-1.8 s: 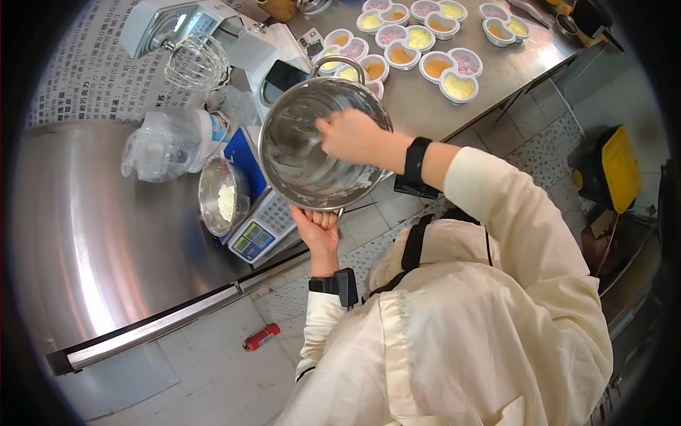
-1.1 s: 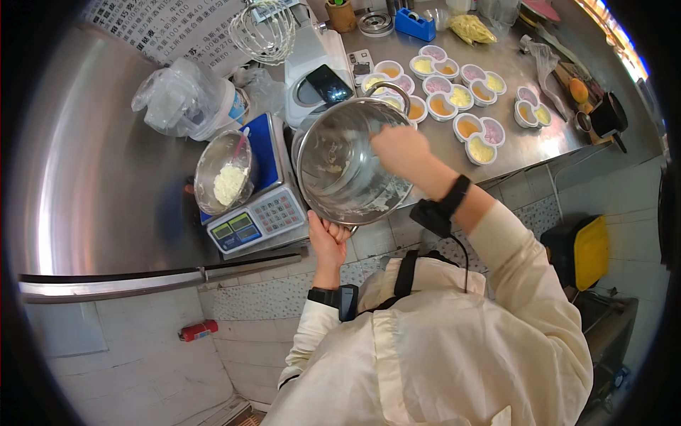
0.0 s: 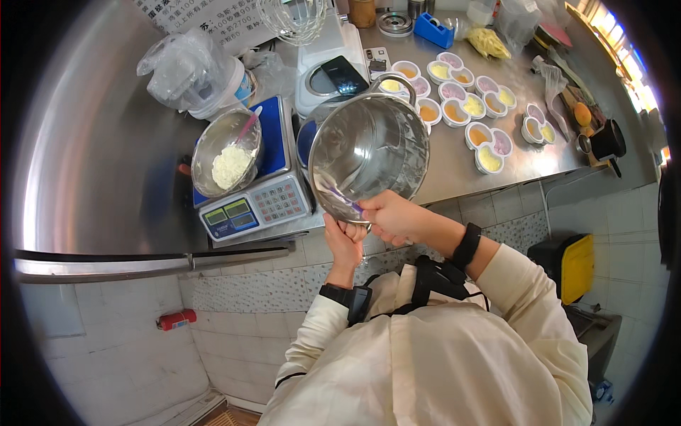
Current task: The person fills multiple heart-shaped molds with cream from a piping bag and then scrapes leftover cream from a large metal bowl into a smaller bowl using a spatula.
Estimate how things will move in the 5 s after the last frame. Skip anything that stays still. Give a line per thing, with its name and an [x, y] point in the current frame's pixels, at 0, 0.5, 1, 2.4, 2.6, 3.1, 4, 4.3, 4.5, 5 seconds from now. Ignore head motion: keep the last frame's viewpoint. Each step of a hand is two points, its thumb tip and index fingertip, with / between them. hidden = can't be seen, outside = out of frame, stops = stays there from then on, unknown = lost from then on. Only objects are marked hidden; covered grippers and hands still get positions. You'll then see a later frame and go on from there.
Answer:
large steel mixing bowl: [368, 158] [362, 157] [363, 158] [375, 148] [374, 147] [380, 148] [387, 139] [383, 143] stops
spatula with purple handle: [338, 194] [394, 182] [341, 205] [436, 161] [415, 209] [400, 188] [232, 148] [235, 156] [347, 153] [388, 141]
left hand: [323, 208]/[340, 229] [320, 207]/[337, 227] [320, 209]/[338, 230] [335, 200]/[350, 222] [334, 201]/[350, 219] [338, 200]/[354, 220] [342, 191]/[354, 208] stops
right hand: [366, 215]/[356, 216] [410, 183]/[410, 178] [383, 223]/[364, 218] [492, 182]/[484, 173] [467, 218]/[464, 224] [451, 182]/[445, 182] [298, 170]/[274, 147] [323, 171]/[296, 157] [448, 164]/[427, 152] [473, 137]/[456, 126]

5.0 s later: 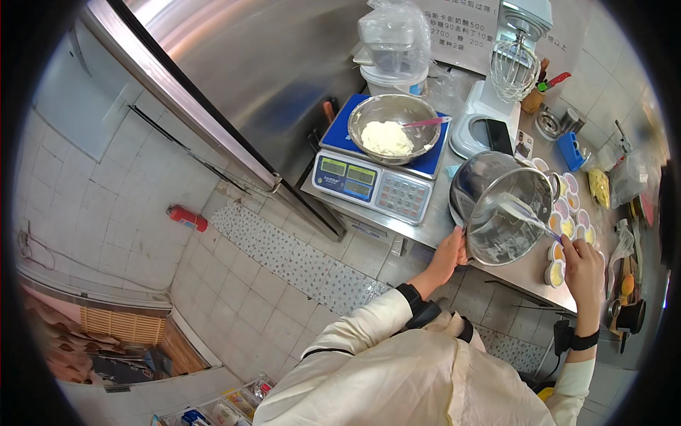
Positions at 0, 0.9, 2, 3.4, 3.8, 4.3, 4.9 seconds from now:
large steel mixing bowl: [508, 215] [502, 209] [480, 182] [487, 186] stops
spatula with purple handle: [527, 216] [521, 196] [540, 223] hidden hidden hidden hidden
left hand: [457, 223]/[454, 246] [448, 204]/[444, 227] [424, 184]/[414, 198] [522, 269]/[522, 261] [575, 244]/[572, 239] [593, 271]/[593, 269] [613, 274]/[612, 267]
right hand: [571, 250]/[567, 236] [547, 228]/[548, 212] [552, 280]/[557, 270] [604, 298]/[607, 293] [638, 311]/[638, 307] [634, 256]/[634, 252] unknown

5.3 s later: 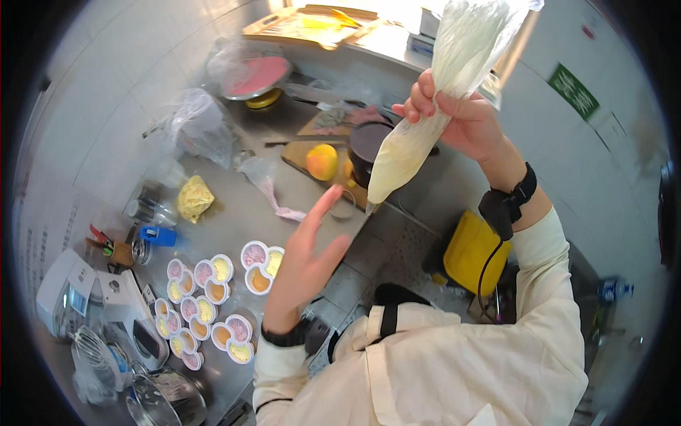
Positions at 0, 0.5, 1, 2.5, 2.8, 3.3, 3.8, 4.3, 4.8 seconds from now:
piping bag with pale yellow cream: [436, 106] [507, 196] [479, 254] [487, 262] [485, 262] [488, 254] [489, 258] [493, 264] [495, 244]
left hand: [347, 239]/[335, 190] [450, 236]/[447, 215] [479, 260]/[488, 250] [501, 268]/[502, 267] [504, 266]/[503, 266] [507, 254]/[506, 257] [500, 256]/[500, 261] [514, 264]/[512, 270] [504, 233]/[503, 241]
right hand: [442, 92]/[429, 92] [526, 196]/[507, 169] [459, 259]/[458, 248] [469, 246]/[475, 235] [467, 249]/[472, 237] [470, 249]/[474, 237] [477, 249]/[480, 233] [473, 250]/[477, 236] [474, 257]/[475, 243]

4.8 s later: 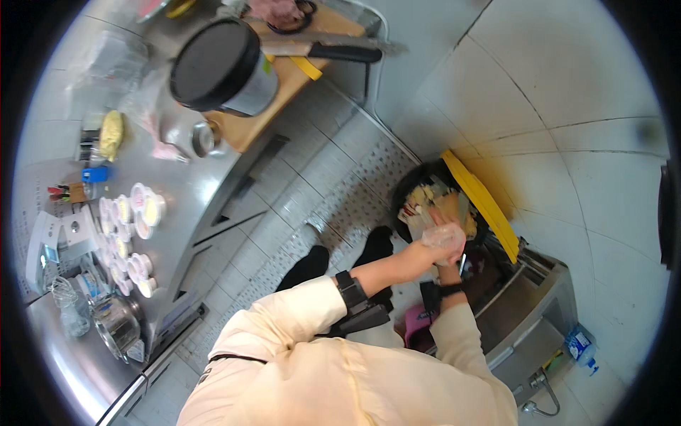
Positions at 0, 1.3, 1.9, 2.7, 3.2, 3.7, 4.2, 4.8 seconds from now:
piping bag with pale yellow cream: [442, 236] [500, 221] [456, 207] [438, 197] [382, 149] [404, 174] [423, 245] outside
near-empty clear piping bag with pink tip: hidden outside outside [166, 22] [78, 177] [124, 281] [135, 268] [207, 200]
left hand: [451, 238]/[447, 248] [101, 132]/[103, 100] outside [152, 25]/[147, 17] [86, 198]/[86, 177] [149, 280]/[149, 271] [157, 274]/[153, 258] [199, 224]/[207, 219]
right hand: [421, 227]/[428, 208] [501, 239]/[502, 231] [480, 246]/[483, 235] [459, 235]/[462, 221] [384, 175]/[379, 166] [383, 196]/[385, 182] [381, 235]/[371, 225] [467, 421]/[470, 412]

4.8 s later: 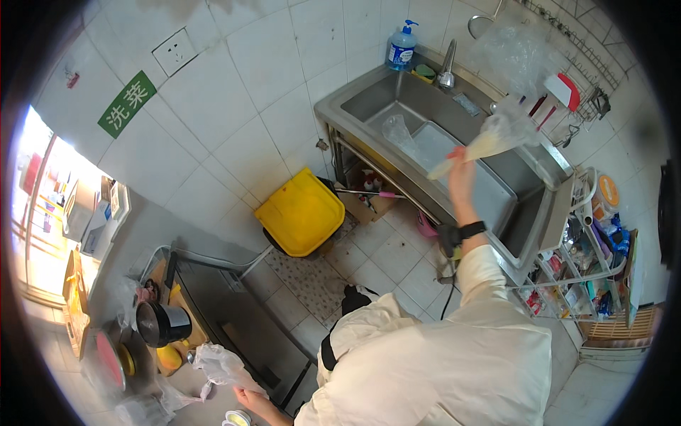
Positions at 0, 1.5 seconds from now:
near-empty clear piping bag with pink tip: [229, 370] outside
left hand: [245, 384]/[243, 376] outside
right hand: [459, 149]/[453, 149] [251, 354]/[253, 356]

